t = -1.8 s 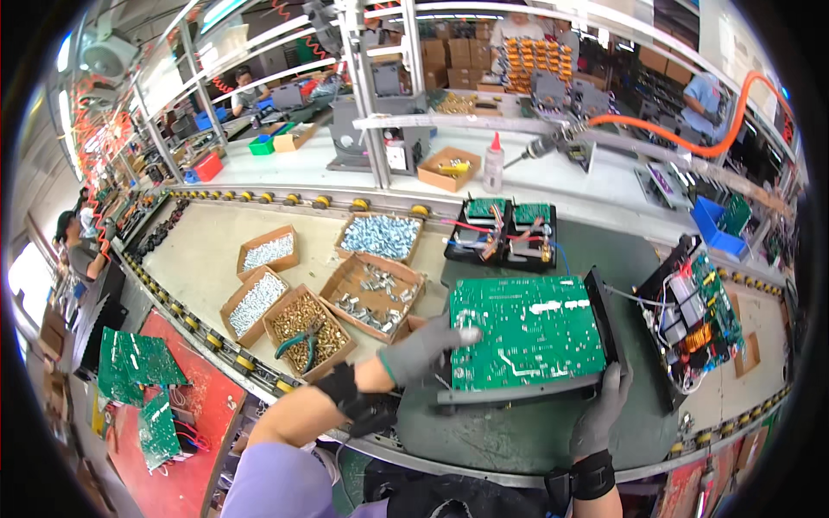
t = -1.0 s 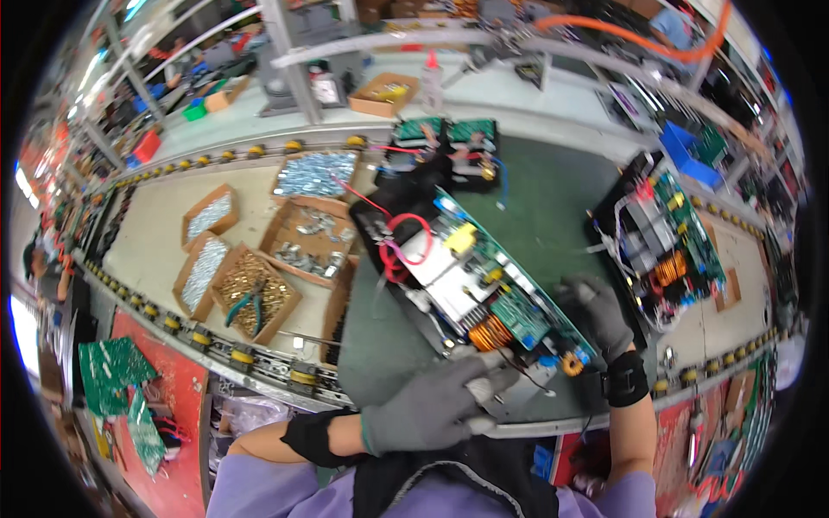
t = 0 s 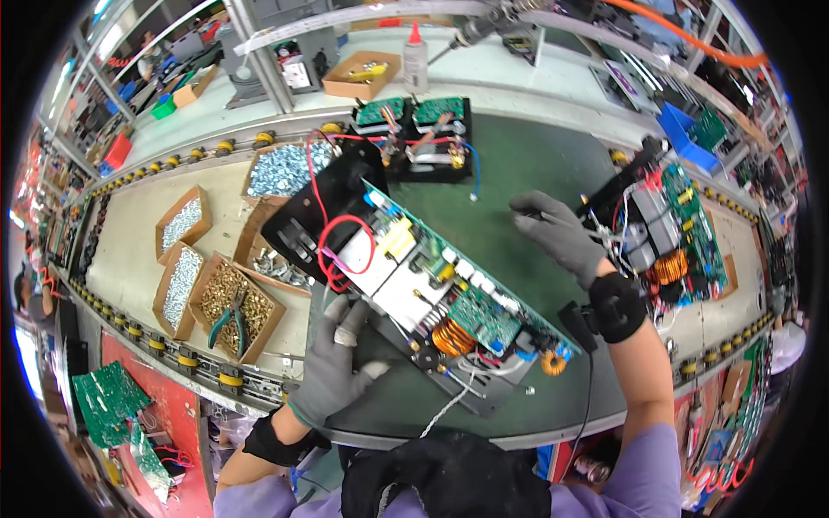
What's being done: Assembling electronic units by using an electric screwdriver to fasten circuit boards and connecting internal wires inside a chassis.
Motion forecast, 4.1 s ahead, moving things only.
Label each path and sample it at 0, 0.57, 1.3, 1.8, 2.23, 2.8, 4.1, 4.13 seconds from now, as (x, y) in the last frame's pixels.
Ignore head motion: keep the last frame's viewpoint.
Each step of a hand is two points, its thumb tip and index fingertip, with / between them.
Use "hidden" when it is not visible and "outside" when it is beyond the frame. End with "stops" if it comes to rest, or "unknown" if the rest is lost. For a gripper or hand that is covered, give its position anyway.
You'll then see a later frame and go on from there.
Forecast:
black front panel with small board and ribbon cable: (438, 137) (482, 138) (503, 501) outside (654, 499) (646, 495) (573, 486) (573, 487)
left hand: (391, 371)/(373, 311) (387, 366)/(371, 310) (472, 439)/(506, 395) (506, 480)/(547, 439) (596, 435)/(598, 375) (554, 434)/(563, 409) (495, 460)/(491, 450) (496, 461)/(491, 451)
right hand: (515, 224)/(515, 204) (515, 166)/(517, 169) (552, 417)/(542, 390) (591, 417)/(589, 378) (710, 410)/(689, 402) (661, 385)/(624, 432) (633, 426)/(588, 476) (634, 429)/(587, 479)

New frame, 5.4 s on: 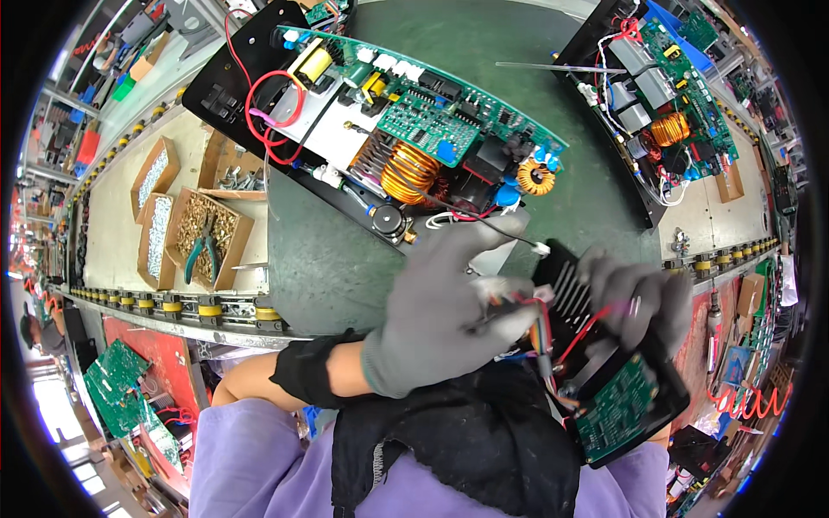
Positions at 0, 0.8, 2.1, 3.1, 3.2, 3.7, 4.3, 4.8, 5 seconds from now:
black chassis with green circuit board and copper coil: (376, 136) (376, 136) (376, 136) (395, 132) (395, 130) (409, 149) (425, 154) stops
black front panel with small board and ribbon cable: (602, 363) (634, 377) (586, 321) (585, 268) (588, 263) (602, 278) (603, 300) (608, 288) (623, 290)
left hand: (516, 313)/(522, 283) (501, 298)/(510, 280) (380, 288)/(382, 253) (434, 262)/(437, 249) (436, 264)/(439, 252) (462, 283)/(458, 273) (519, 288)/(515, 274) (474, 283)/(473, 268) (485, 267)/(482, 248)
right hand: (678, 302)/(645, 299) (740, 267)/(688, 358) (649, 215)/(617, 252) (577, 256)/(544, 266) (576, 256)/(544, 264) (579, 251)/(552, 254) (563, 271)/(541, 266) (557, 273)/(538, 261) (562, 268)/(544, 255)

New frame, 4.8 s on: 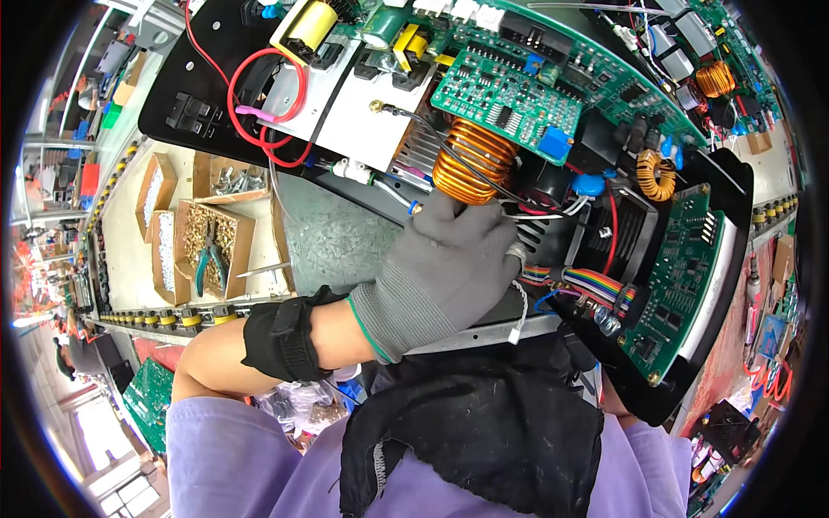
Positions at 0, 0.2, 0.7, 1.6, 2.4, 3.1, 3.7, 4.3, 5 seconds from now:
black chassis with green circuit board and copper coil: (421, 123) (418, 122) (419, 126) (426, 120) (424, 116) (429, 113) (445, 114) (464, 128) (441, 130)
black front panel with small board and ribbon cable: (654, 272) (675, 277) (667, 274) (672, 258) (641, 250) (648, 239) (648, 223) (655, 254) (648, 283)
left hand: (498, 268)/(496, 250) (509, 248)/(504, 225) (503, 260)/(501, 244) (500, 258)/(501, 246) (500, 248)/(509, 231) (524, 264)/(520, 252) (438, 293)/(444, 252) (313, 29)/outside (479, 28)/outside
right hand: (594, 254)/(571, 239) (600, 248)/(578, 231) (590, 260)/(573, 234) (604, 234)/(590, 198) (609, 217)/(598, 174) (599, 211)/(592, 162) (620, 245)/(622, 208) (713, 183)/(684, 119) (658, 234)/(654, 166)

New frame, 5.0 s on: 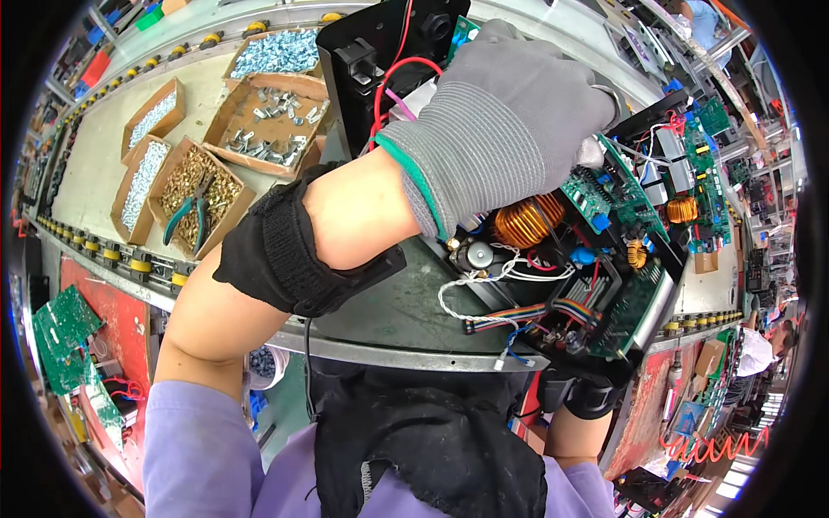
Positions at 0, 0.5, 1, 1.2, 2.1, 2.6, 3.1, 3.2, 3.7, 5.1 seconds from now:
black chassis with green circuit board and copper coil: (499, 188) (487, 181) (509, 173) (480, 156) (464, 152) stops
black front panel with small board and ribbon cable: (622, 317) (622, 316) (650, 229) (614, 168) (605, 166) stops
black front panel with small board and ribbon cable: outside outside outside outside (329, 5) (659, 336) (612, 395) (603, 388) (624, 364) (635, 365)
left hand: (565, 137)/(572, 115) (323, 106)/(315, 100) (337, 173)/(335, 167) (329, 142)/(325, 146) (275, 24)/(282, 25) (605, 261)/(598, 242) (609, 326)/(585, 309) (610, 324)/(583, 310) (602, 334)/(587, 317) (537, 306)/(553, 293)
right hand: (618, 302)/(622, 259) (541, 358)/(559, 325) (600, 291)/(599, 269) (611, 215)/(597, 226) (589, 248)/(582, 243) (747, 286)/(740, 230) (653, 449)/(619, 419) (656, 437)/(611, 407) (611, 428)/(622, 398) (686, 344)/(644, 358)

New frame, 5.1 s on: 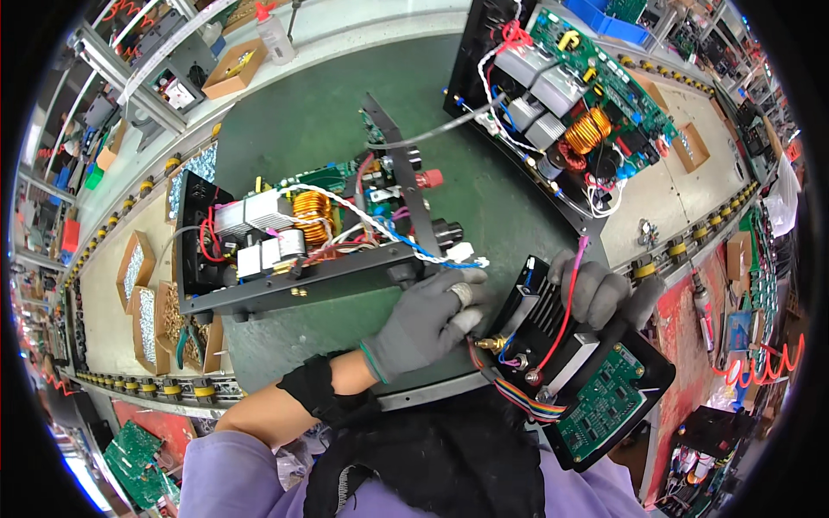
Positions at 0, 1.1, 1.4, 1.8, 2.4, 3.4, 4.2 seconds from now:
black chassis with circuit board and large heatsinks: (560, 110) (560, 110) (560, 110) (560, 110) (560, 110) (469, 127) (420, 140)
black front panel with small board and ribbon cable: (576, 363) (572, 379) (599, 362) (598, 371) (592, 293) (597, 243) (592, 220)
left hand: (469, 318)/(483, 298) (499, 361)/(496, 354) (518, 375)/(511, 364) (511, 367)/(529, 360) (421, 273)/(432, 234) (398, 115)/(338, 101) (344, 147)/(290, 146)
right hand: (663, 300)/(599, 342) (652, 311)/(640, 285) (650, 251)/(610, 316) (655, 274)/(627, 300) (642, 235)/(622, 232) (615, 223)/(602, 191) (603, 211)/(593, 183)

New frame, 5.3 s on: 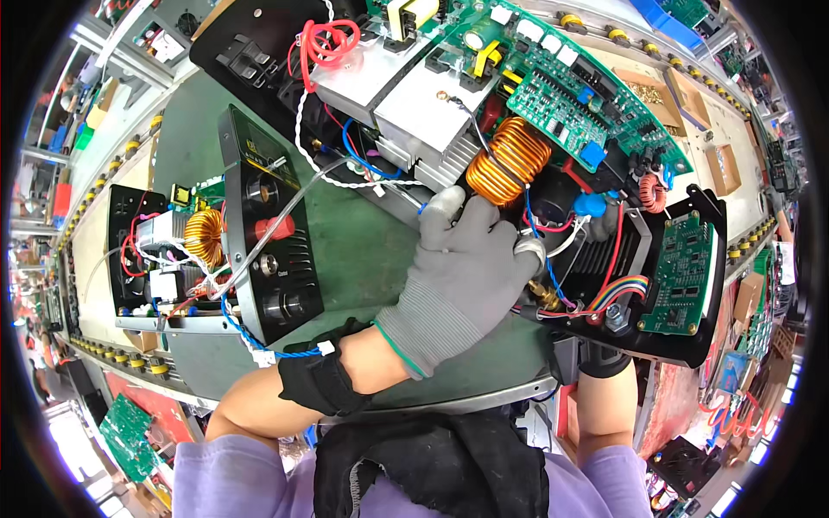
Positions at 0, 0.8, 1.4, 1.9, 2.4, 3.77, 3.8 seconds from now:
black chassis with circuit board and large heatsinks: (460, 123) (468, 126) (475, 127) (486, 127) (492, 128) (499, 123) (499, 122)
black front panel with small board and ribbon cable: (648, 275) (652, 260) (657, 256) (669, 261) (660, 250) (668, 243) (666, 242)
right hand: (629, 239)/(620, 204) (627, 234)/(614, 202) (618, 228)/(601, 198) (625, 225)/(605, 196) (629, 225)/(606, 197) (636, 213)/(606, 190) (636, 212)/(606, 189)

